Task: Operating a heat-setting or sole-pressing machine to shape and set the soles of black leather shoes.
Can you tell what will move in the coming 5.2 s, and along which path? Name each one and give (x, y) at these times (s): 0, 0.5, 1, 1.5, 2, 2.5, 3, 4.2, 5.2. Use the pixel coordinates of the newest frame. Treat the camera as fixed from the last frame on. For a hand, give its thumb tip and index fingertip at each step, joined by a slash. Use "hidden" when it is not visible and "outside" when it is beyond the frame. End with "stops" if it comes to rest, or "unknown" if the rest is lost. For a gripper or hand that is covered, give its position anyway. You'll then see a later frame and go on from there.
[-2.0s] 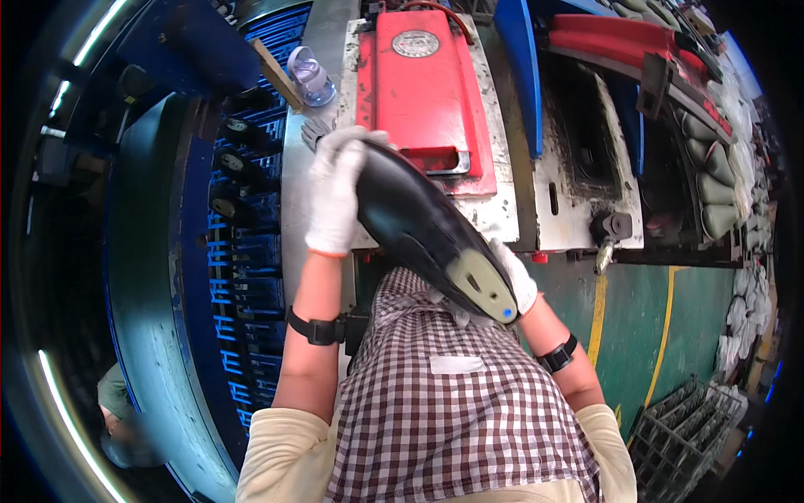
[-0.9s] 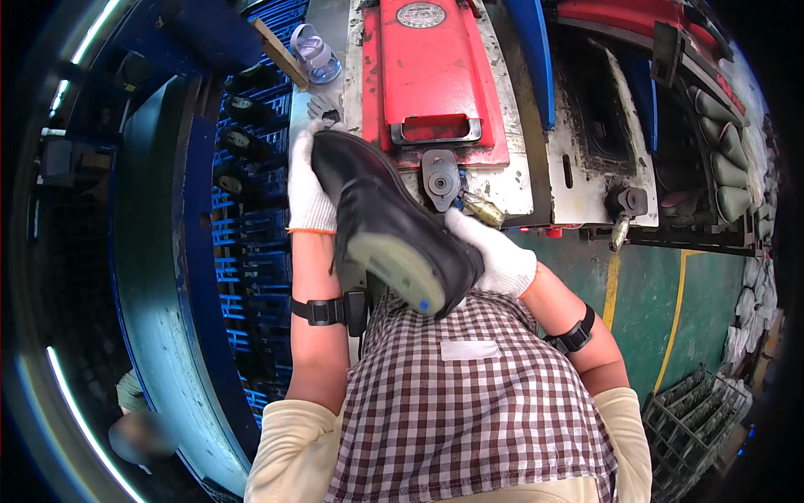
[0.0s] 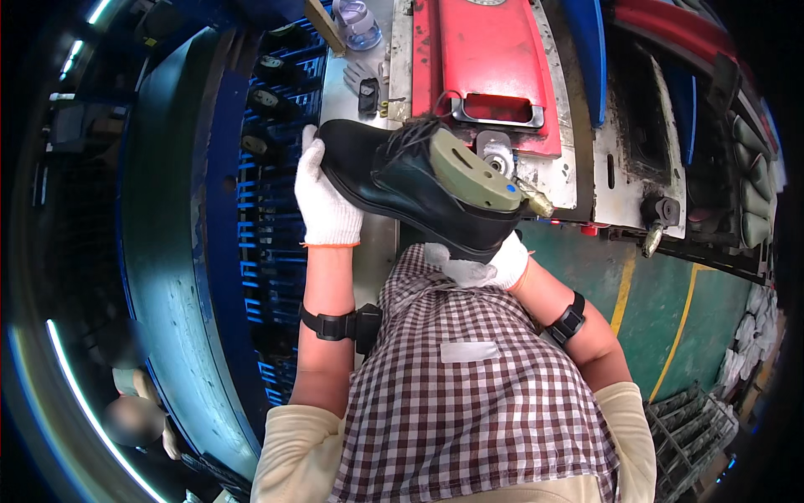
black leather shoe on a last with blue dot: (415, 186) (348, 167) (306, 175) (262, 162) (296, 155) stops
black leather shoe on a last with white dot: hidden hidden hidden hidden hidden (271, 336) (334, 237) (591, 110) (646, 114)
red press lid with handle: (685, 44) (685, 44) (685, 44) (685, 44) (685, 44) (685, 44) (685, 44) (685, 44) (718, 78)
left hand: (318, 141)/(322, 118) (328, 191)/(351, 175) (296, 194)/(295, 194) (258, 188)/(255, 195) (266, 313)/(261, 316) (265, 322)/(278, 324) (333, 284)/(355, 257) (573, 121)/(560, 95) unknown
right hand: (472, 189)/(423, 197) (391, 165)/(379, 181) (491, 189)/(488, 158) (490, 191)/(482, 162) (489, 189)/(482, 163) (496, 178)/(495, 153) (496, 175)/(491, 150) (627, 156)/(594, 136) (638, 114)/(647, 98)

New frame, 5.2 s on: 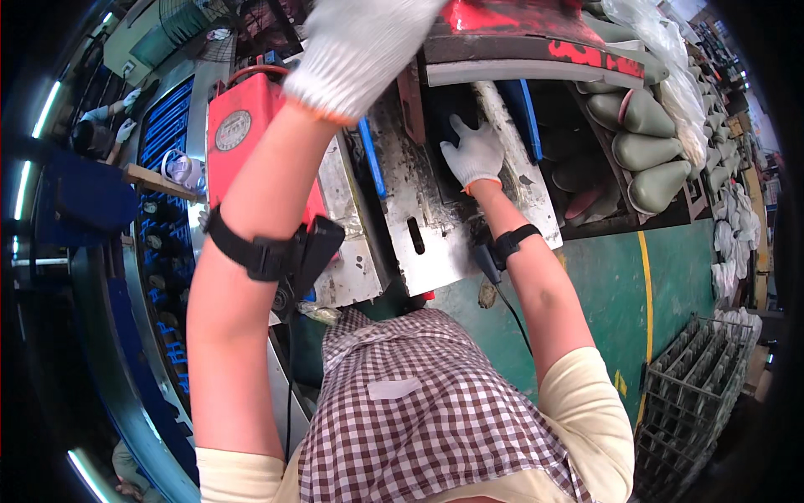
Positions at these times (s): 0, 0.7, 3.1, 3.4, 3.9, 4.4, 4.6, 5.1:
red press lid with handle: (521, 38) (529, 46) (456, 125) stops
left hand: outside outside (395, 237)/(409, 210) (270, 257)/(270, 251) (309, 255)/(294, 251) stops
right hand: (448, 143)/(456, 117) (452, 146)/(463, 123) (524, 233)/(529, 234) (502, 237)/(501, 232) (336, 239)/(331, 250) (316, 286)/(327, 283) (315, 292)/(326, 285) (319, 302)/(325, 288)

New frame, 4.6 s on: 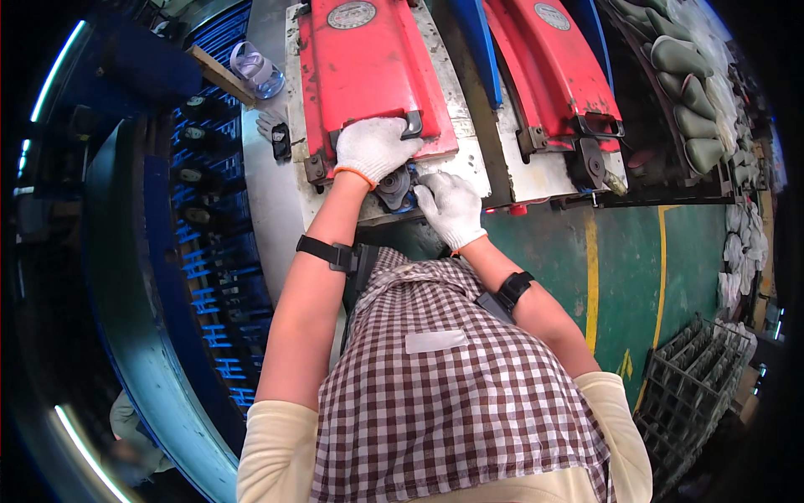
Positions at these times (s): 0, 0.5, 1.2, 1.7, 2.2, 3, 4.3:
red press lid with handle: (367, 73) (367, 73) (367, 73) (367, 73) (367, 73) (367, 73) (389, 31)
left hand: (420, 144)/(397, 139) (417, 145)/(397, 140) (420, 146)/(396, 141) (424, 147)/(399, 143) (428, 144)/(398, 146) (430, 143)/(401, 143) (372, 19)/outside
right hand: (417, 189)/(426, 185) (413, 205)/(414, 195) (413, 201)/(424, 194) (413, 201)/(425, 193) (409, 200)/(424, 192) (415, 202)/(420, 188) (390, 139)/(407, 140)

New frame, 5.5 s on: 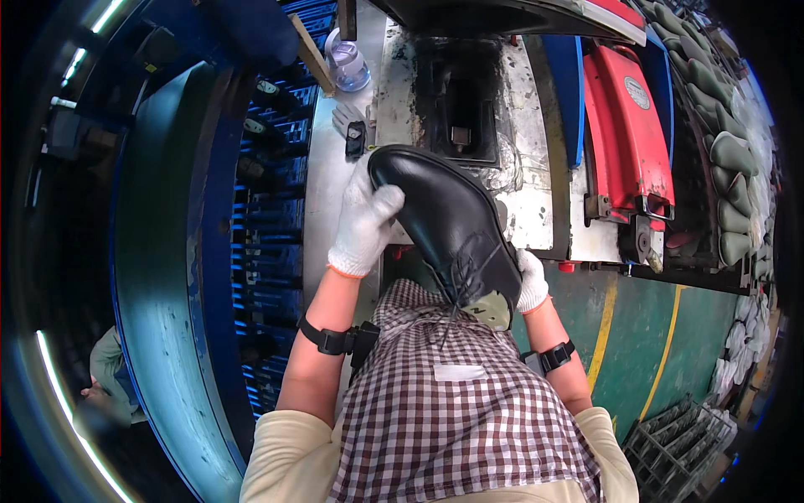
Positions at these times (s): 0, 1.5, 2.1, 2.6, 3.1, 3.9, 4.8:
black leather shoe on a last with white dot: (450, 233) (427, 212) (419, 206) (380, 197) (361, 232) (283, 217) (259, 221)
left hand: (398, 185)/(396, 147) (336, 166)/(329, 150) (347, 185)/(376, 168) (363, 233)/(378, 199) (319, 215)/(338, 213) (250, 208)/(250, 212) (242, 326)/(246, 340)
right hand: (520, 257)/(491, 239) (478, 222)/(424, 227) (480, 211)/(436, 215) (429, 212)/(411, 199) (398, 192)/(369, 221) (464, 200)/(460, 190) (468, 201)/(466, 191)

